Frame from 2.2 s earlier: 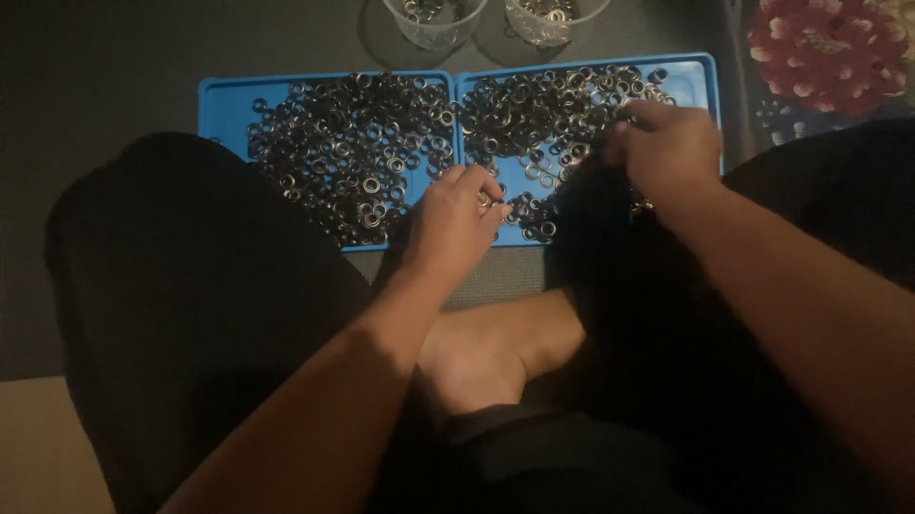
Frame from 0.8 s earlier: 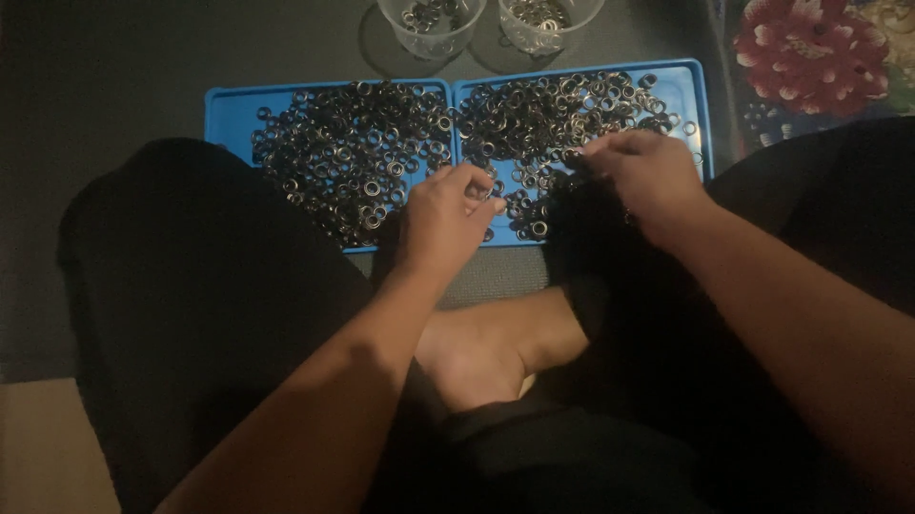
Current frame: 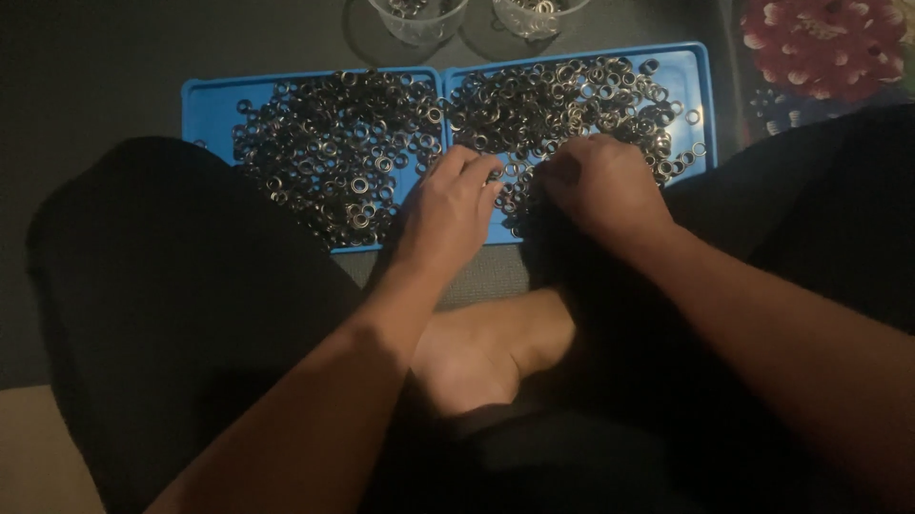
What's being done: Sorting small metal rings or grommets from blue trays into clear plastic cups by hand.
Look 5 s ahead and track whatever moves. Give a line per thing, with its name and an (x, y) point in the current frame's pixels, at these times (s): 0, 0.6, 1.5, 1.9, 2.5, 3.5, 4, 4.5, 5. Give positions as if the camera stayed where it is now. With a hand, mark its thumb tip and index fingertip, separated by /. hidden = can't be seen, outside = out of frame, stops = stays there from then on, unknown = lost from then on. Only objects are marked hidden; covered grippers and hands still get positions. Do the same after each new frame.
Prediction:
small bunch of metal rings: hidden hidden hidden hidden hidden (533, 169) (541, 163) (549, 157) (556, 152)
small bunch of metal rings: (492, 176) (485, 177) (475, 180) (460, 185) (482, 191) (488, 187) (455, 182) (432, 170) (431, 167)
left hand: (493, 188)/(498, 170) (489, 194)/(474, 187) (481, 189)/(475, 175) (484, 188)/(471, 182) (491, 196)/(492, 186) (524, 186)/(512, 181) (473, 176)/(470, 176) (444, 165)/(443, 167) (447, 163)/(441, 162)
right hand: (550, 183)/(555, 169) (555, 163)/(571, 158) (548, 178)/(535, 157) (548, 187)/(550, 169) (550, 163)/(549, 147) (538, 170)/(540, 169) (563, 152)/(565, 152) (548, 188)/(549, 172) (557, 159)/(562, 153)

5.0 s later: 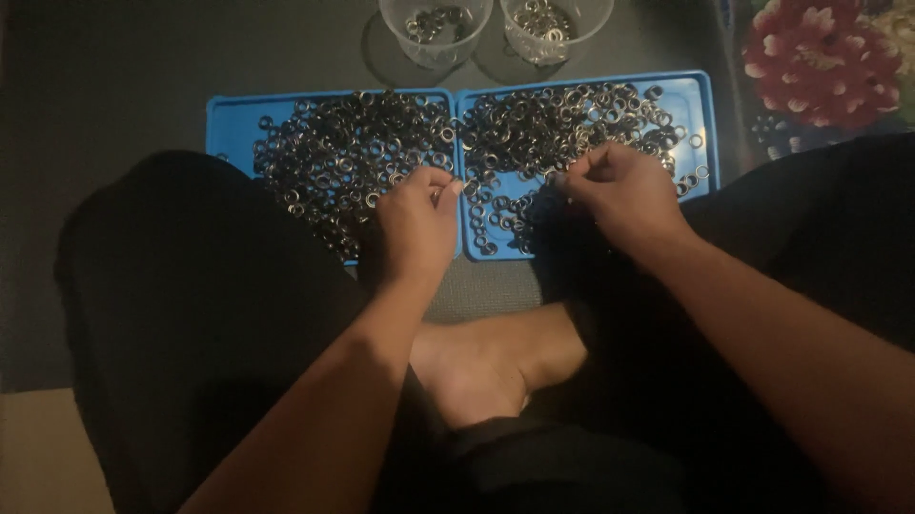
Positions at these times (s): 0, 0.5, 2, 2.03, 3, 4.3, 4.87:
small bunch of metal rings: (562, 178) (570, 181) outside outside hidden hidden hidden
small bunch of metal rings: (440, 191) (436, 189) (441, 191) (441, 191) outside hidden hidden
left hand: (456, 188)/(451, 187) (448, 185)/(443, 183) (461, 182)/(458, 176) (461, 182)/(458, 176) outside (474, 187)/(479, 175) (439, 185)/(436, 178)
right hand: (563, 185)/(567, 180) (578, 171)/(576, 162) outside outside (630, 111)/(615, 101) (564, 175)/(552, 170) (570, 164)/(557, 157)

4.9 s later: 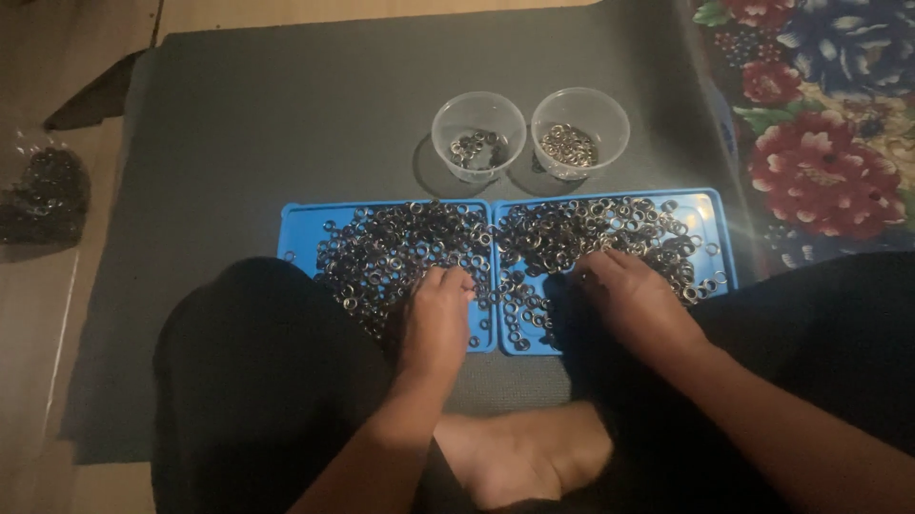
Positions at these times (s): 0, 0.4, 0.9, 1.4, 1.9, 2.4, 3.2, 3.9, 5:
small bunch of metal rings: hidden hidden hidden hidden hidden (434, 271) (441, 273) (404, 266) hidden
left hand: (471, 294)/(469, 287) (458, 292)/(461, 282) (460, 288)/(464, 277) (448, 288)/(450, 274) (456, 275)/(452, 261) (450, 266)/(438, 264) (446, 279)/(437, 269) (418, 262)/(411, 251) (464, 254)/(477, 274)
right hand: (594, 281)/(582, 273) (605, 273)/(594, 261) (593, 294)/(588, 277) (587, 302)/(580, 292) (590, 304)/(580, 293) (590, 310)/(573, 296) (597, 292)/(592, 272) (600, 292)/(592, 275) (600, 277)/(598, 290)

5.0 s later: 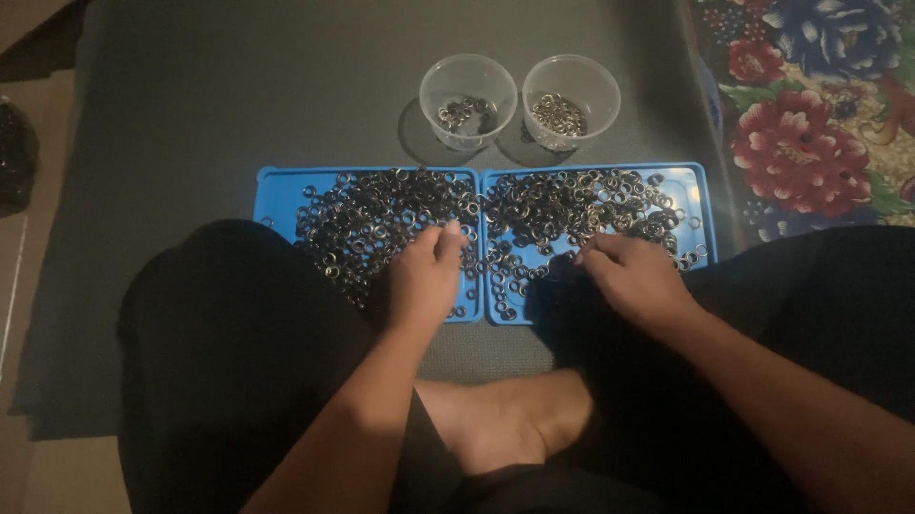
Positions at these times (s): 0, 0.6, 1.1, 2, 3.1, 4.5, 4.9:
left hand: (452, 227)/(464, 249) (471, 283)/(463, 272) (473, 281)/(466, 270) (455, 247)/(447, 248) (471, 251)/(462, 255) (479, 270)/(467, 271) (488, 279)/(469, 267)
right hand: (589, 253)/(585, 267) (581, 284)/(587, 280) (587, 259)/(591, 260) (581, 240)/(587, 263) (564, 248)/(571, 250) (571, 260)/(575, 251) (579, 257)/(582, 259)

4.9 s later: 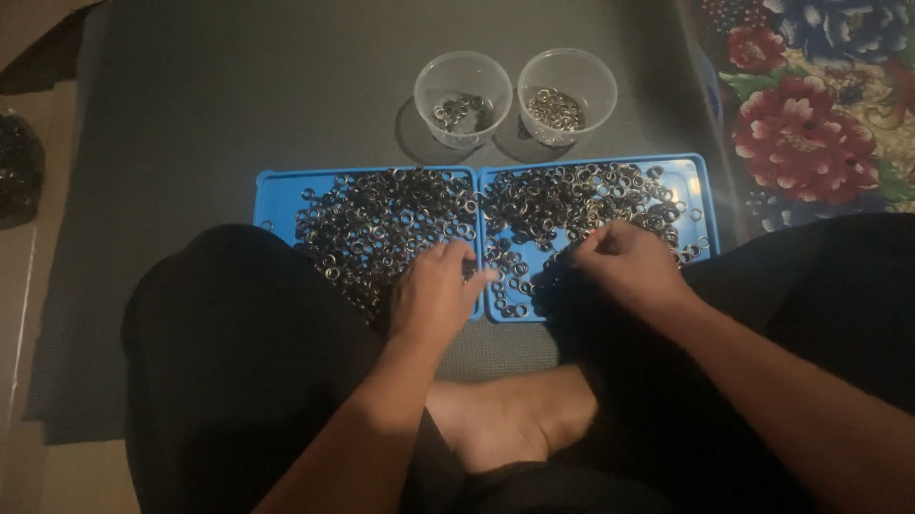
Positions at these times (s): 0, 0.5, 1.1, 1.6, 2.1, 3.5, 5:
left hand: (487, 277)/(468, 266) (448, 229)/(445, 252) (443, 225)/(453, 260) (489, 281)/(470, 272) (462, 273)/(433, 264) (468, 258)/(466, 259) (455, 229)/(453, 261)
right hand: (579, 253)/(581, 255) (581, 245)/(578, 234) (582, 255)/(580, 240) (583, 246)/(580, 235) (585, 242)/(587, 235) (584, 239)/(586, 236) (548, 287)/(551, 270)

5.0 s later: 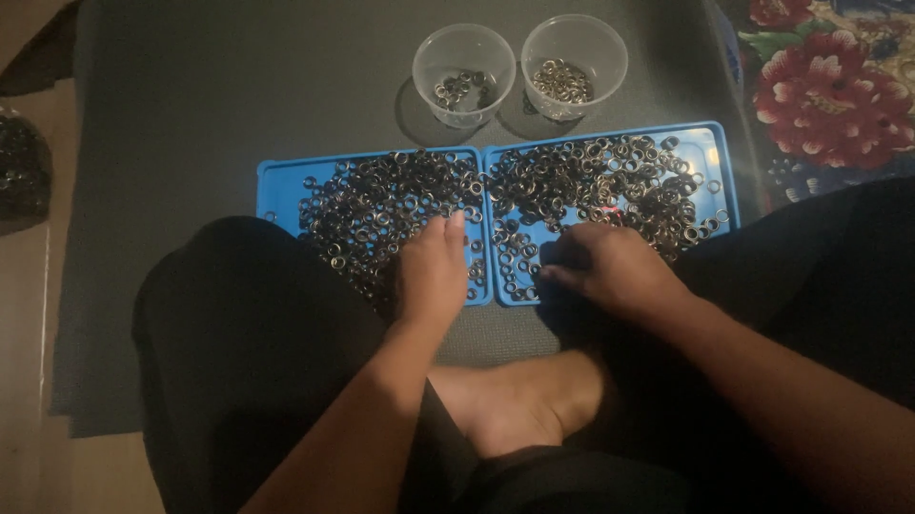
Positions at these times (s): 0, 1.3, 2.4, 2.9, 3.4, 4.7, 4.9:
small bunch of metal rings: hidden hidden (576, 224) (605, 228) (593, 226) (586, 234) (585, 236)
left hand: (457, 214)/(457, 247) (485, 263)/(468, 261) (456, 244)/(443, 241) (454, 239)/(443, 244) (456, 240)/(451, 242) (446, 225)/(443, 228) (426, 213)/(442, 225)
right hand: (555, 270)/(558, 253) (550, 258)/(556, 253) (586, 222)/(585, 222) (608, 209)/(593, 207) (579, 205)/(582, 217) (576, 218)/(582, 236) (580, 231)/(576, 232)

